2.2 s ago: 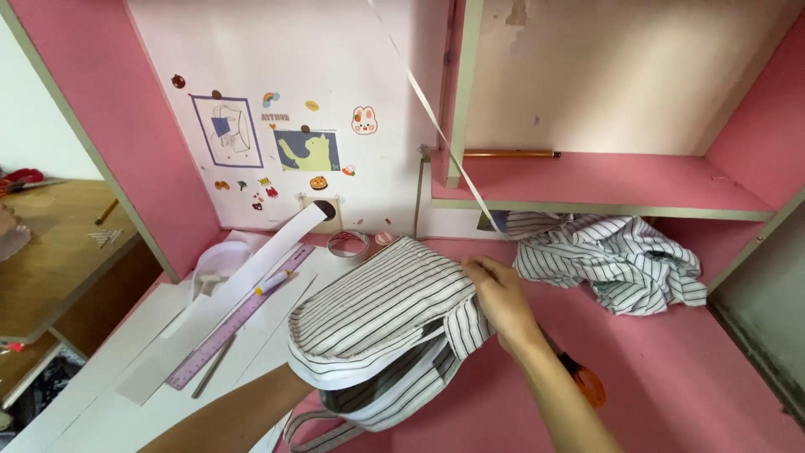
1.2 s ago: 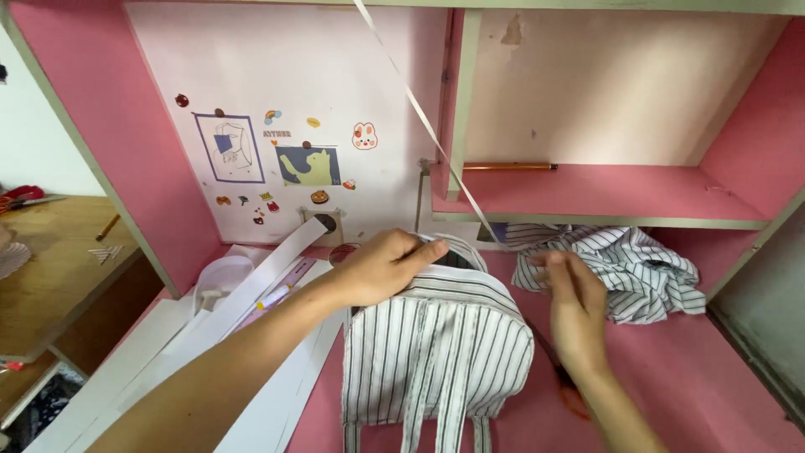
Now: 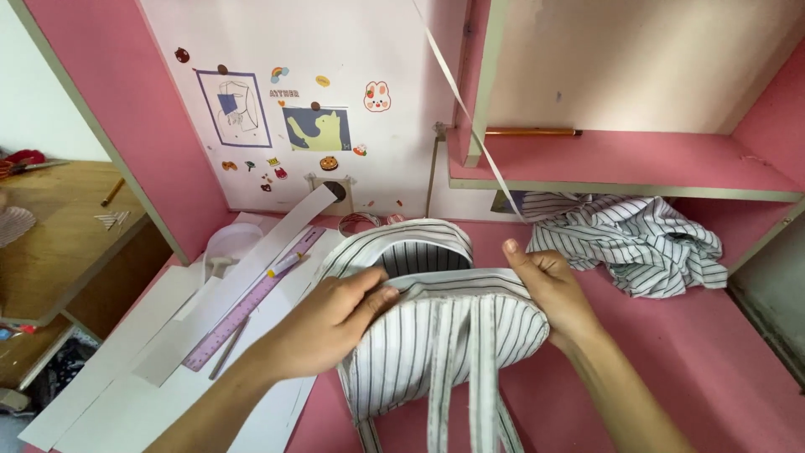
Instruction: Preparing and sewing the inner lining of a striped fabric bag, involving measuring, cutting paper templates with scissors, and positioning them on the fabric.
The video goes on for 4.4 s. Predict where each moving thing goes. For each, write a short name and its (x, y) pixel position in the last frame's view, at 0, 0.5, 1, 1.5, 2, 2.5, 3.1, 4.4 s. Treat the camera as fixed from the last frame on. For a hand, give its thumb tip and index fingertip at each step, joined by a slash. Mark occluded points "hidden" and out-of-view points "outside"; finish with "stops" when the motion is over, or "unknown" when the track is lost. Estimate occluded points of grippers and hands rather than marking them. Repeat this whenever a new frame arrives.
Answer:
striped fabric backpack: (428, 321) (430, 322) (449, 316) (449, 311) (468, 255) (464, 253) stops
left hand: (386, 295)/(384, 316) (385, 272)/(391, 280) (370, 343)/(396, 284) (334, 333)/(335, 292) (387, 280)/(385, 250) (360, 255)/(374, 231) (354, 256)/(360, 240) (288, 222)/(287, 226)
right hand: (504, 243)/(530, 292) (514, 240)/(529, 289) (553, 237)/(562, 285) (555, 277)/(528, 249) (543, 270)/(515, 260) (541, 279)/(526, 265) (584, 277)/(557, 264) (447, 385)/(462, 369)

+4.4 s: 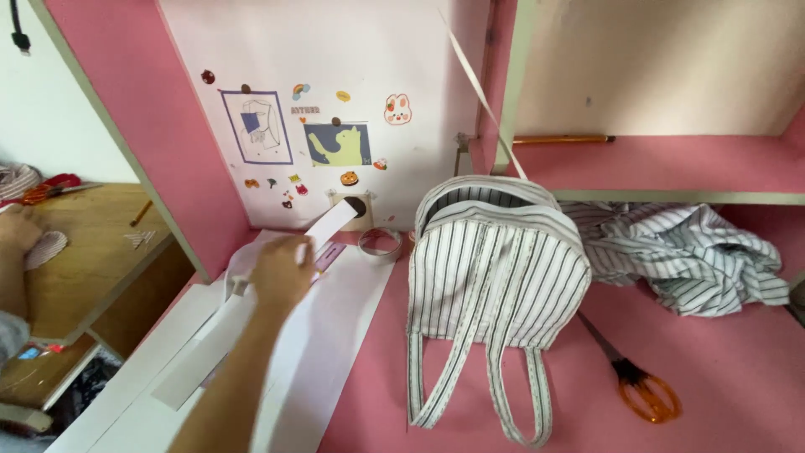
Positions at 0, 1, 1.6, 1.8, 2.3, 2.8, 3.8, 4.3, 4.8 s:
striped fabric backpack: (494, 267) (493, 282) (732, 334) outside (757, 310) (631, 288) stops
long white paper strip: (249, 302) (311, 272) (397, 296) (409, 307) (421, 329) (421, 339) (401, 335) (415, 312) (415, 312)
sewing needle with pink thread: hidden hidden hidden hidden (445, 442) (445, 442) (445, 442) (449, 402) (473, 356)
left hand: (309, 242)/(308, 247) (308, 258)/(307, 242) (391, 290)/(392, 292) (400, 304)/(393, 302) (414, 325)/(416, 311) (414, 325)/(415, 311) (392, 312)/(393, 279) (405, 318)/(411, 292) (464, 354)/(470, 339)
right hand: (488, 426)/(506, 408) (531, 293)/(546, 243) outside outside outside (611, 333)/(620, 331) (457, 450)/(454, 446) (470, 390)/(464, 393) (471, 351)/(475, 361)

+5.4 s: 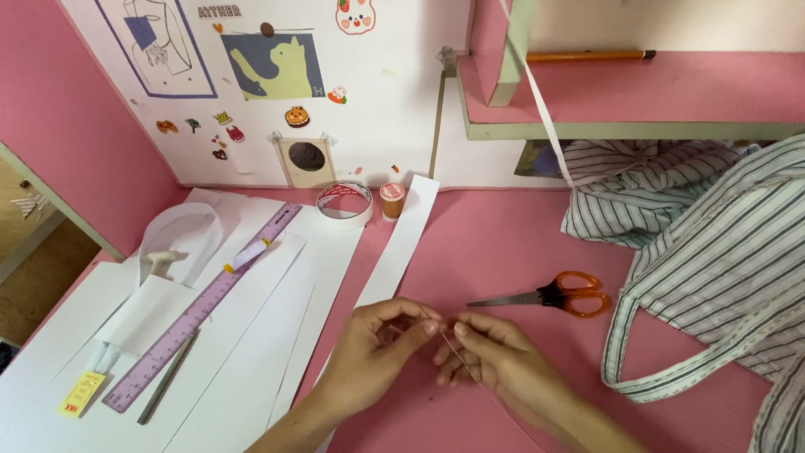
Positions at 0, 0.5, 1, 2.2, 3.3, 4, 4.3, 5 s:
sewing needle with pink thread: (445, 335) (432, 322) (398, 320) (389, 290) (423, 333) (447, 344) (455, 320) (495, 292)
left hand: (439, 325)/(444, 324) (428, 315)/(433, 321) (381, 277)/(380, 289) (336, 257)/(337, 266) (400, 293)/(401, 302) (444, 337)/(451, 338) (445, 348)/(456, 322) (442, 364)/(448, 361)
right hand: (456, 333)/(436, 331) (449, 342)/(442, 343) (449, 341)/(443, 344) (483, 308)/(479, 305) (485, 308)/(478, 303) (446, 350)/(443, 359) (451, 336)/(454, 349) (494, 295)/(494, 299)

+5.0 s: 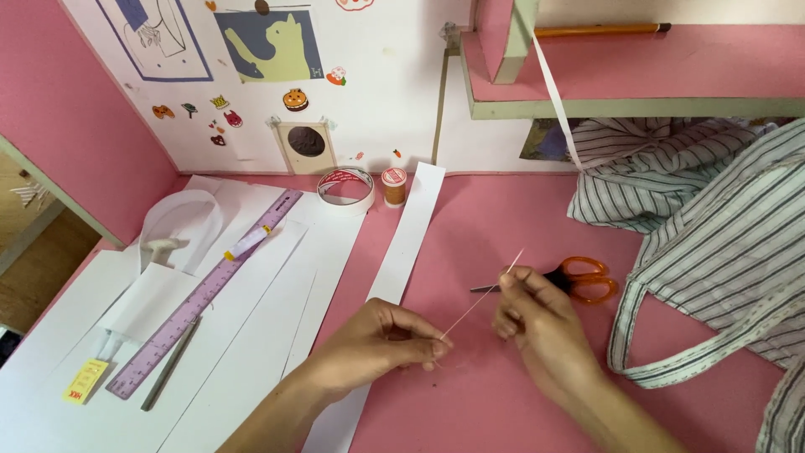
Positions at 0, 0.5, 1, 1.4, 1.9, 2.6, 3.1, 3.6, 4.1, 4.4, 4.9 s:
long white paper strip: (381, 296) (381, 296) (381, 296) (381, 296) (381, 296) (381, 296) (381, 296) (381, 296) (400, 284) (427, 229) (575, 312)
orange-handled scissors: (557, 281) (557, 281) (557, 281) (557, 281) (557, 281) (535, 278) (532, 280) (522, 273) (526, 272) (533, 274) (496, 304)
sewing needle with pink thread: (501, 279) (508, 273) (510, 265) (547, 208) (482, 219) (478, 211) stops
left hand: (446, 352)/(452, 349) (419, 320)/(425, 309) (358, 271)/(368, 283) (338, 249)/(357, 274) (376, 264)/(379, 290) (367, 312)/(376, 271) (378, 320)/(383, 258) (355, 321)/(378, 261) (450, 211)/(431, 191) (442, 209)/(428, 203) (578, 200)/(588, 204)
right hand: (499, 282)/(499, 287) (513, 274)/(515, 284) (512, 274)/(513, 289) (544, 204)/(545, 208) (478, 220)/(482, 228) (579, 299)/(541, 277) (527, 296)/(542, 269) (516, 294)/(515, 263) (510, 292)/(533, 258) (507, 294)/(529, 259) (502, 314)/(497, 316)

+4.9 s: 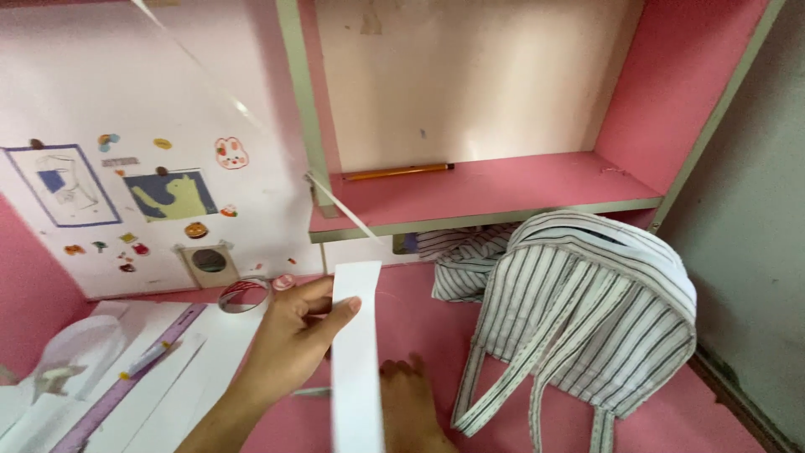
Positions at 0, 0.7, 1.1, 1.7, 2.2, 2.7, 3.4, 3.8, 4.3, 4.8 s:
long white paper strip: (357, 384) (400, 378) (683, 273) (687, 288) (677, 297) (689, 301) (733, 302) (696, 277) (679, 272) (671, 274)
orange-handled scissors: (375, 385) (441, 415) stops
left hand: (356, 303)/(368, 303) (314, 285)/(322, 259) (491, 257)/(488, 247) (611, 253)/(619, 244) (601, 254)/(598, 266) (579, 246)/(579, 249) (586, 248)/(587, 250) (590, 253)/(588, 253) (596, 256)/(592, 252) (587, 255)/(591, 248)
right hand: (378, 394)/(375, 396) (405, 413)/(397, 439) (681, 311)/(672, 284) (658, 299)/(670, 264) (652, 301)/(657, 270) (670, 299)/(668, 273) (708, 295)/(720, 257) (690, 298)/(681, 270) (672, 295)/(673, 256) (668, 290)/(654, 263)

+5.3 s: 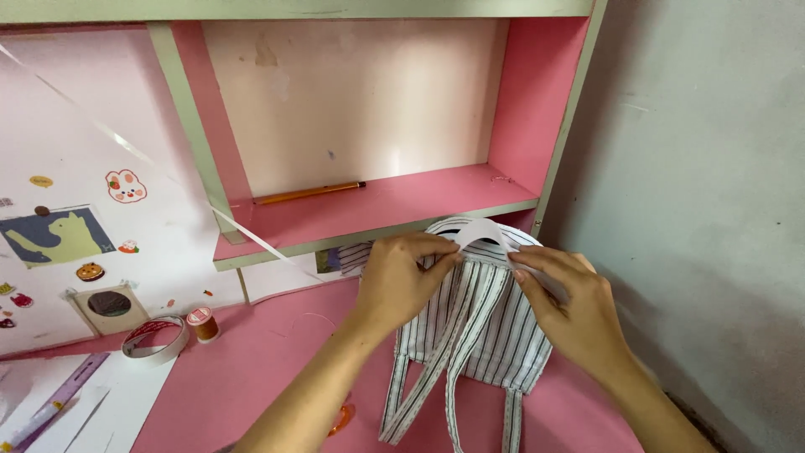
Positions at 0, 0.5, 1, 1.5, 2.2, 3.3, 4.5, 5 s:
long white paper strip: (513, 252) (515, 254) (507, 251) (500, 250) (565, 288) outside (104, 434) outside
orange-handled scissors: (337, 420) (337, 420) (337, 420) (337, 420) (337, 420) (299, 424) (298, 401) (282, 424)
left hand: (451, 253)/(457, 245) (452, 257)/(460, 246) (455, 261)/(459, 250) (446, 260)/(454, 249) (426, 226)/(430, 214) (143, 378)/(151, 387) (138, 372)/(146, 364) (175, 383)/(178, 385)
right hand: (517, 274)/(506, 255) (511, 279)/(505, 259) (509, 280)/(504, 261) (513, 275)/(505, 259) (549, 265)/(541, 243) (302, 408)/(288, 374) (263, 422)/(267, 418) (252, 452)/(245, 427)

